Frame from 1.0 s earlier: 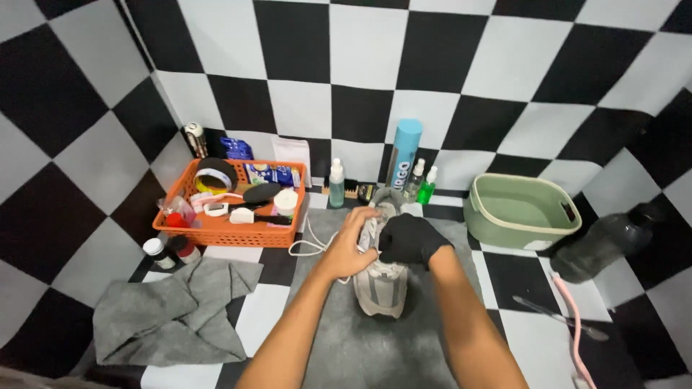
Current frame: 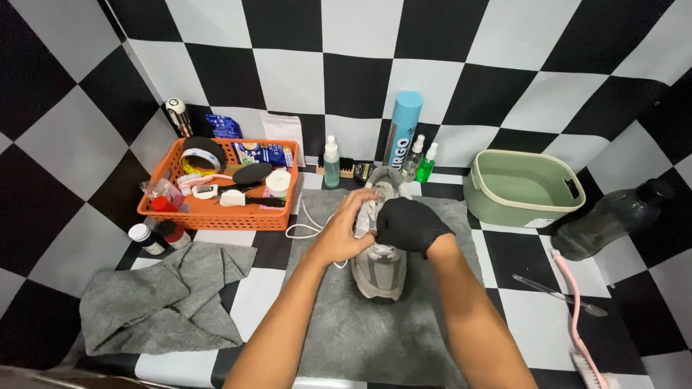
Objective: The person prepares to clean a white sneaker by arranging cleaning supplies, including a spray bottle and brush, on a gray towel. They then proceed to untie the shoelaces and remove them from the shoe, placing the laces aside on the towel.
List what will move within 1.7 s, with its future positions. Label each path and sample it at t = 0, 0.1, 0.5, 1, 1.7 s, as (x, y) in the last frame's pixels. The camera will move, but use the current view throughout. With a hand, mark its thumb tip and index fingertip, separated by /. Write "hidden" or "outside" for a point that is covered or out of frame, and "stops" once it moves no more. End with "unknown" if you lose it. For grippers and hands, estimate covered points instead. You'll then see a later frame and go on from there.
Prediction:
white shoelace: (374, 236) (379, 236) (391, 231) (375, 239) (391, 237)
right hand: (374, 233)/(389, 240) (379, 230)/(399, 235) (412, 206)/(415, 194) (383, 232)/(387, 234) (400, 218)/(393, 204)

